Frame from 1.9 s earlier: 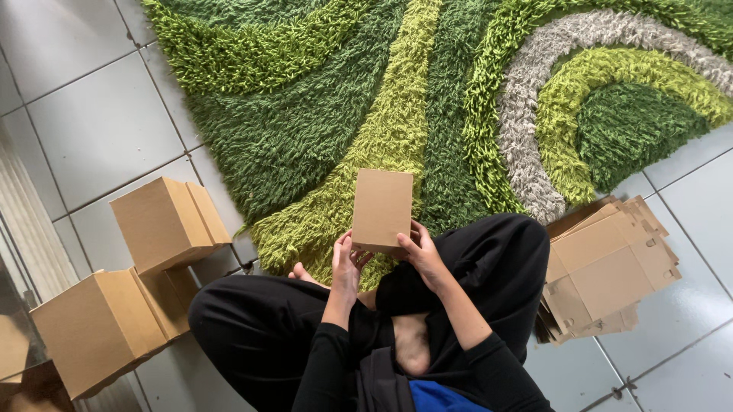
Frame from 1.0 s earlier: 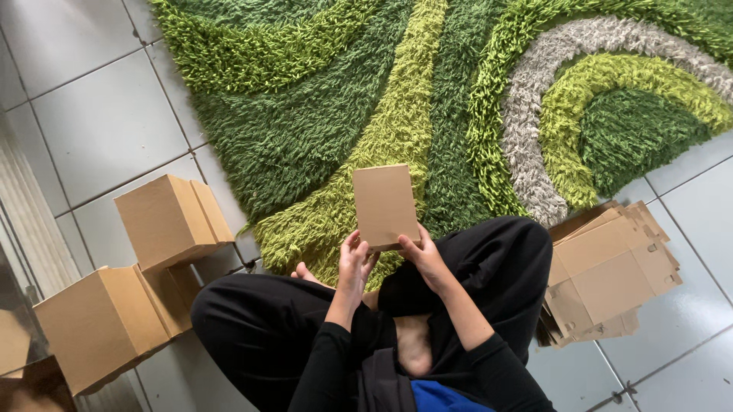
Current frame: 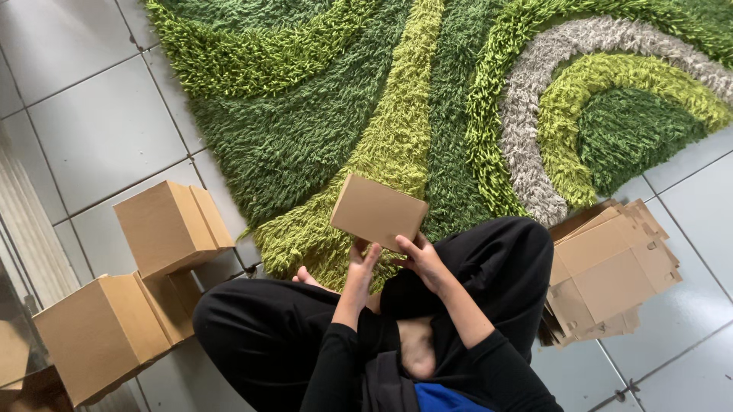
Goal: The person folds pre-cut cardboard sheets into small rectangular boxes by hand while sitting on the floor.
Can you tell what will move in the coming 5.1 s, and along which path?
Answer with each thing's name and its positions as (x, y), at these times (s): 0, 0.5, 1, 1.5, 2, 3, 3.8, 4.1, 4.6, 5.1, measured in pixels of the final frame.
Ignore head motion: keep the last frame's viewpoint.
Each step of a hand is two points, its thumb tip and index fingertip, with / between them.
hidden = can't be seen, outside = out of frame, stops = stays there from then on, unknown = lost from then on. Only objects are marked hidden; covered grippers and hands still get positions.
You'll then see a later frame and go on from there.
small folded brown cardboard box: (379, 213) (375, 218) (367, 214) (363, 217) (378, 212) (380, 208) (371, 213) (375, 213) (378, 215) (380, 217)
left hand: (382, 238)/(364, 231) (340, 237)/(337, 233) (346, 241)/(336, 239) (342, 243)/(325, 229) (356, 245)/(344, 227) (358, 248)/(343, 228) (358, 244)/(343, 224) (367, 255)/(344, 225) (369, 251)/(347, 229) (365, 243)/(344, 238)
right hand: (395, 236)/(403, 226) (406, 230)/(407, 221) (410, 233)/(411, 214) (401, 241)/(405, 217) (408, 238)/(421, 210) (342, 222)/(338, 199) (394, 187)/(400, 168) (409, 201)/(410, 182) (420, 211)/(416, 205) (414, 211)/(425, 197)

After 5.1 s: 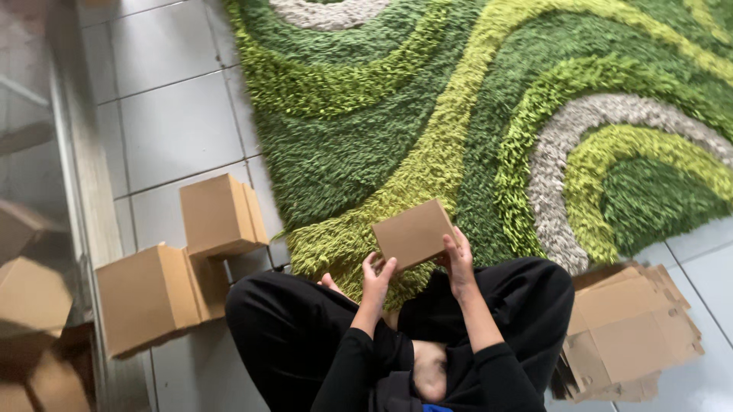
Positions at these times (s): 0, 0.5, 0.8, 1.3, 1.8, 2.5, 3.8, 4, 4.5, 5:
small folded brown cardboard box: (413, 235) (336, 214) (196, 205) (190, 209) (191, 206) (201, 206) stops
pre-cut cardboard sheet with scalloped edge: (629, 334) (629, 334) (629, 334) (629, 334) (629, 334) (629, 334) (625, 346) (636, 346) (646, 333) (656, 275)
left hand: (394, 259)/(373, 253) (337, 247)/(322, 247) (215, 227)/(223, 247) (207, 225)/(213, 251) (205, 226)/(211, 252) (417, 259)/(420, 272) (562, 374)/(564, 343) (574, 372)/(576, 346) (615, 346)/(593, 331) (596, 339)/(596, 306)
right hand: (444, 236)/(455, 227) (475, 237)/(459, 232) (468, 238)/(454, 233) (466, 237)/(451, 233) (465, 236)/(450, 232) (495, 258)/(493, 256) (607, 366)/(611, 374) (607, 365)/(627, 368) (658, 377)/(690, 373) (633, 341)/(670, 325)

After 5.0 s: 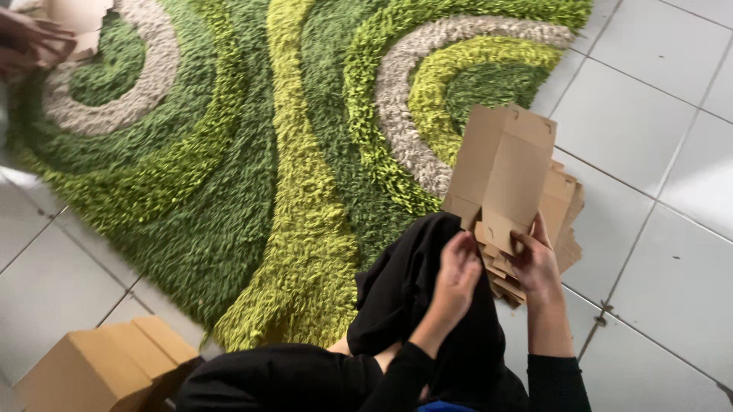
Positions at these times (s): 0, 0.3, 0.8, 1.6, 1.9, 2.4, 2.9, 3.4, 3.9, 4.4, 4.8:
pre-cut cardboard sheet with scalloped edge: (502, 172) (407, 167) (285, 231) (292, 251) (292, 251) (295, 251) (262, 223) (279, 214) (292, 240) (280, 242) (289, 262)
left hand: (477, 263)/(463, 235) (289, 285)/(285, 277) (289, 313)/(286, 308) (318, 300)/(310, 303) (318, 301)/(314, 303) (318, 304)/(318, 306) (302, 297)/(306, 297) (291, 300)/(297, 298) (291, 301)/(281, 292) (300, 291)/(297, 295) (302, 298)/(283, 304)
right hand: (514, 238)/(531, 206) (430, 213)/(449, 182) (332, 256)/(308, 227) (327, 291)/(317, 288) (338, 259)/(331, 259) (329, 230)/(336, 230) (295, 195)/(292, 183) (335, 239)/(329, 212) (351, 259)/(348, 231) (332, 227)/(332, 245) (333, 249)/(333, 237)

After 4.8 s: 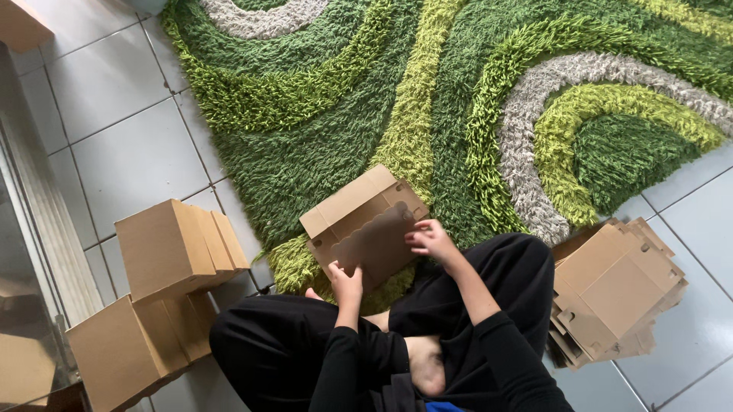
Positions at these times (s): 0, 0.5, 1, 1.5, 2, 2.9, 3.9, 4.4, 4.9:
pre-cut cardboard sheet with scalloped edge: (365, 229) (365, 230) (365, 231) (365, 227) (364, 229) (366, 218) stops
left hand: (359, 266)/(340, 263) (358, 273)/(333, 263) (352, 273)/(335, 264) (379, 277)/(387, 269) (360, 283)/(344, 281) (345, 273)/(336, 261) (378, 275)/(352, 250) stops
right hand: (414, 235)/(416, 224) (407, 247)/(401, 238) (407, 247)/(400, 239) (413, 268)/(392, 244) (411, 262)/(396, 236) (407, 253)/(409, 231) (406, 249)/(396, 228) (402, 260)/(390, 236) (391, 267)/(391, 234)

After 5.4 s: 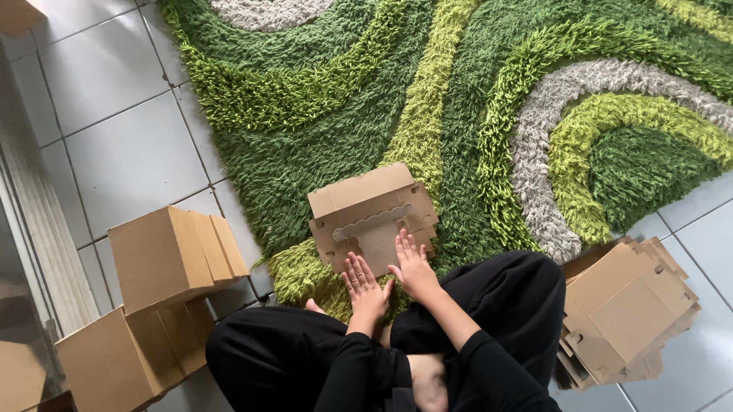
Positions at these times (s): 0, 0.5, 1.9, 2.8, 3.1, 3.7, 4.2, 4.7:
left hand: (395, 282)/(360, 259) (395, 283)/(360, 260) (396, 284)/(360, 260) (379, 278)/(359, 256) (383, 293)/(363, 267) (377, 313)/(369, 285) (378, 312)/(370, 285) (371, 305)/(369, 284)
right hand: (389, 268)/(396, 238) (383, 258)/(393, 229) (376, 242)/(385, 215) (381, 276)/(394, 246) (383, 281)/(396, 251) (394, 309)/(360, 284) (372, 284)/(353, 266) (361, 276)/(348, 250)

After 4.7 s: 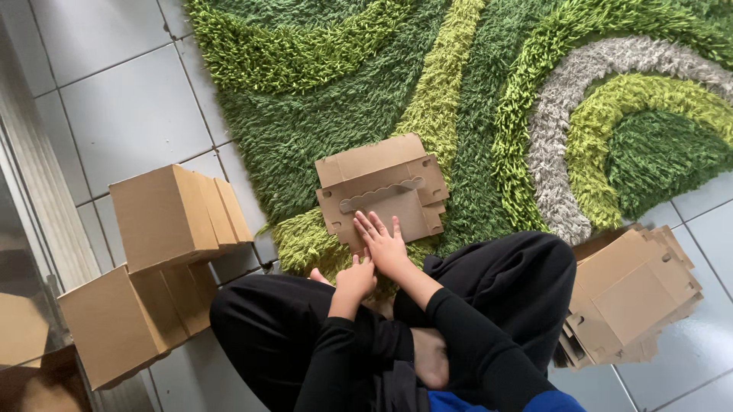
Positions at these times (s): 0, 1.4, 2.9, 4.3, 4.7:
left hand: (375, 277)/(374, 256) (387, 268)/(386, 248) (378, 272)/(374, 252) (378, 277)/(372, 246) (379, 278)/(368, 246)
right hand: (367, 247)/(355, 221) (375, 254)/(366, 232) (387, 269)/(372, 247) (383, 274)/(371, 255) (385, 274)/(371, 250)

